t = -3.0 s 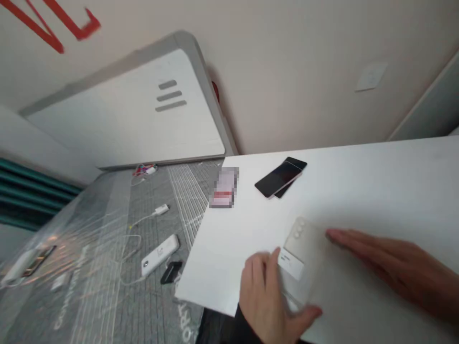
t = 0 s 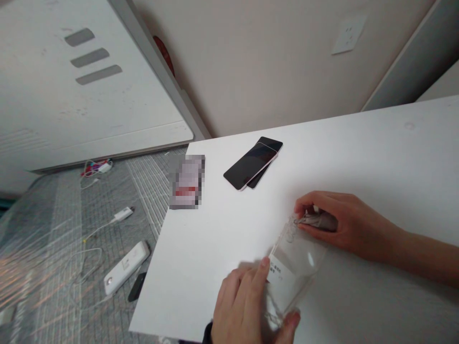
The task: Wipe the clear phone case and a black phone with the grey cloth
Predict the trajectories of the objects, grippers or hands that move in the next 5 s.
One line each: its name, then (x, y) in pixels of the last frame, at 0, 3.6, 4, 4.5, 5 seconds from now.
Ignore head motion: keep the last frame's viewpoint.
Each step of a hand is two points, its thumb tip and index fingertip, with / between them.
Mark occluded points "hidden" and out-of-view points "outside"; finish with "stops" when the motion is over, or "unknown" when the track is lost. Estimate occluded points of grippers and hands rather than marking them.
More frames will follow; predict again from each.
grey cloth: (319, 221) (304, 221) (309, 220) (319, 223) (320, 221)
left hand: (280, 299)/(265, 264) (284, 289)/(273, 256) (283, 301)/(273, 260) (284, 301)/(274, 263) (284, 295)/(269, 262)
right hand: (301, 221)/(299, 220) (303, 229)/(295, 231) (309, 226)/(299, 227) (302, 232)/(302, 230) (301, 231)/(300, 227)

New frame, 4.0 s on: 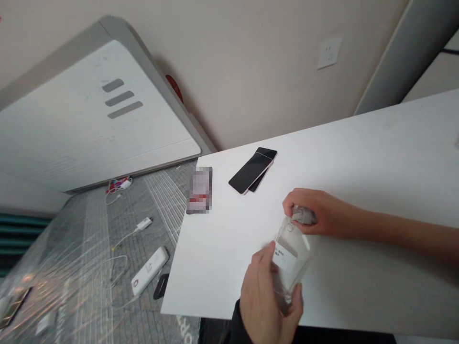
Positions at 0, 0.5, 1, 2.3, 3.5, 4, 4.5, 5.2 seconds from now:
clear phone case: (290, 256) (293, 257) (292, 259) (290, 238) (289, 243) (284, 238) (281, 234) (285, 243)
grey cloth: (303, 215) (310, 216) (310, 214) (285, 271) (299, 246) (308, 265) (288, 271) (312, 230)
left hand: (285, 285)/(273, 248) (285, 284)/(273, 250) (285, 279)/(270, 250) (308, 272)/(263, 243) (299, 272)/(257, 236) (306, 276)/(258, 236) (298, 267)/(258, 237) (308, 272)/(257, 237)
right hand: (302, 220)/(293, 220) (294, 223)/(294, 222) (294, 222)/(293, 219) (304, 251)/(284, 248) (305, 263)/(285, 248) unknown

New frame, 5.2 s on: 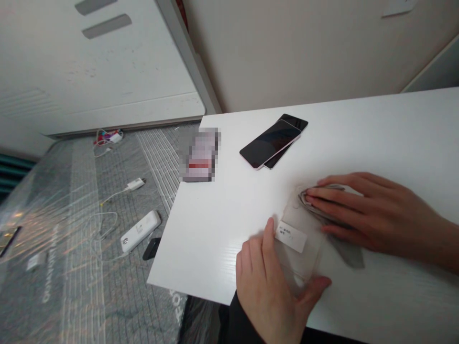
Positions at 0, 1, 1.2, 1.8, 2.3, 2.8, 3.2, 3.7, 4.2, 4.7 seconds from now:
clear phone case: (301, 234) (299, 232) (303, 233) (299, 237) (306, 227) (309, 227) (312, 223) (283, 239) (309, 250) (294, 255)
grey cloth: (337, 225) (337, 250) (326, 268) (330, 247) (309, 261) (321, 258) (302, 271) (372, 197) (405, 204) (300, 217)
left hand: (324, 271)/(268, 223) (324, 273)/(267, 223) (324, 274)/(267, 222) (326, 275)/(268, 222) (325, 275)/(267, 223) (313, 274)/(268, 224) (320, 273)/(270, 222) (257, 264)/(257, 236) (303, 296)/(259, 243) (296, 283)/(261, 237)
right hand: (320, 239)/(305, 215) (338, 282)/(316, 239) (357, 300)/(328, 255) (338, 297)/(307, 236) (331, 313)/(290, 246) (363, 309)/(316, 236) (338, 297)/(301, 243) (375, 183)/(360, 197) (380, 223)/(368, 230) (321, 308)/(290, 247)

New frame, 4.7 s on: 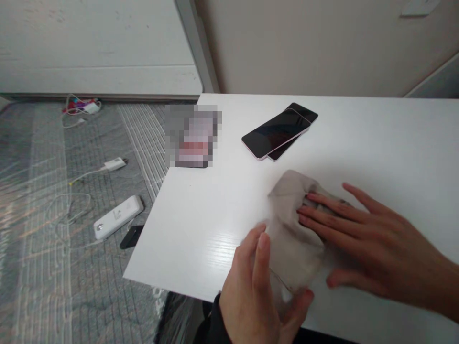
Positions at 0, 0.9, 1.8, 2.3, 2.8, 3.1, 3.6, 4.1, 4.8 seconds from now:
clear phone case: (296, 256) (305, 238) (296, 246) (311, 241) (302, 241) (300, 229) (288, 221) (292, 222) (281, 232)
grey cloth: (301, 215) (282, 245) (304, 204) (291, 214) (288, 207) (388, 172) (434, 190) stops
black phone with pale pink rim: (275, 133) (275, 133) (275, 133) (275, 133) (275, 133) (275, 133) (275, 133) (283, 140) (342, 242)
left hand: (293, 283)/(264, 235) (279, 265)/(263, 225) (284, 265)/(269, 224) (292, 253)/(296, 232) (280, 246)/(282, 225) (283, 262)/(271, 207) (257, 251)/(250, 204) (259, 245)/(255, 210) (268, 257)/(242, 197)
right hand: (319, 312)/(290, 246) (303, 277)/(280, 234) (312, 274)/(296, 240) (295, 183)/(325, 198) (290, 204)/(284, 203) (430, 164)/(402, 152) (306, 153)/(287, 130) (290, 153)/(274, 129) (353, 265)/(318, 214)

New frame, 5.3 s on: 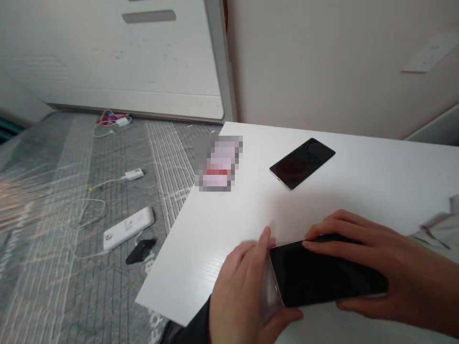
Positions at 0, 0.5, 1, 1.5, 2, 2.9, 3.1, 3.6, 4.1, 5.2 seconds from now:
clear phone case: (319, 273) (308, 272) (304, 268) (302, 265) (305, 258) (295, 257) (295, 263) hidden hidden hidden
grey cloth: (441, 229) (441, 229) (441, 229) (441, 229) (441, 229) (441, 229) (415, 231) (306, 234) (304, 261) (306, 251)
black phone with pale pink rim: (328, 271) (309, 273) (306, 275) (304, 269) (307, 263) (296, 257) (296, 264) (288, 281) hidden (286, 295)
left hand: (275, 314)/(259, 233) (270, 294)/(263, 236) (254, 282)/(240, 231) (265, 283)/(255, 238) (273, 293)/(248, 239) (260, 273)/(258, 238) (280, 284)/(268, 241) (287, 300)/(278, 252) (292, 298)/(273, 245) (300, 317)/(267, 241)
right hand: (324, 301)/(291, 254) (341, 285)/(323, 223) (349, 252)/(339, 257) (352, 303)/(327, 246) (358, 288)/(329, 221) (342, 251)/(326, 218) (443, 231)/(419, 221) (318, 254)/(303, 231) (332, 289)/(305, 259) outside/(302, 238)

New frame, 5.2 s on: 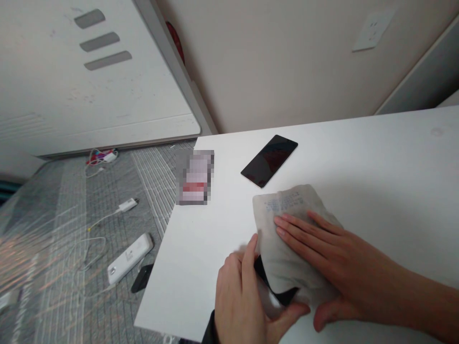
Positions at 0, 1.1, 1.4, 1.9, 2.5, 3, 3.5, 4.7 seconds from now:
grey cloth: (298, 239) (286, 226) (288, 216) (288, 242) (315, 219) (292, 219) (299, 231) (297, 228)
black phone with pale pink rim: (278, 285) (286, 284) (285, 274) (286, 298) (284, 264) (286, 266) (279, 281) (281, 280)
left hand: (300, 302)/(253, 239) (290, 298)/(241, 236) (289, 295)/(243, 236) (289, 301)/(244, 237) (292, 303)/(243, 236) (291, 296)/(243, 236) (305, 300)/(245, 236) (260, 306)/(263, 275)
right hand: (317, 333)/(281, 229) (296, 328)/(265, 255) (293, 300)/(266, 242) outside/(269, 258) (332, 292)/(305, 230) (301, 323)/(268, 251) outside/(260, 269) (291, 294)/(266, 270)

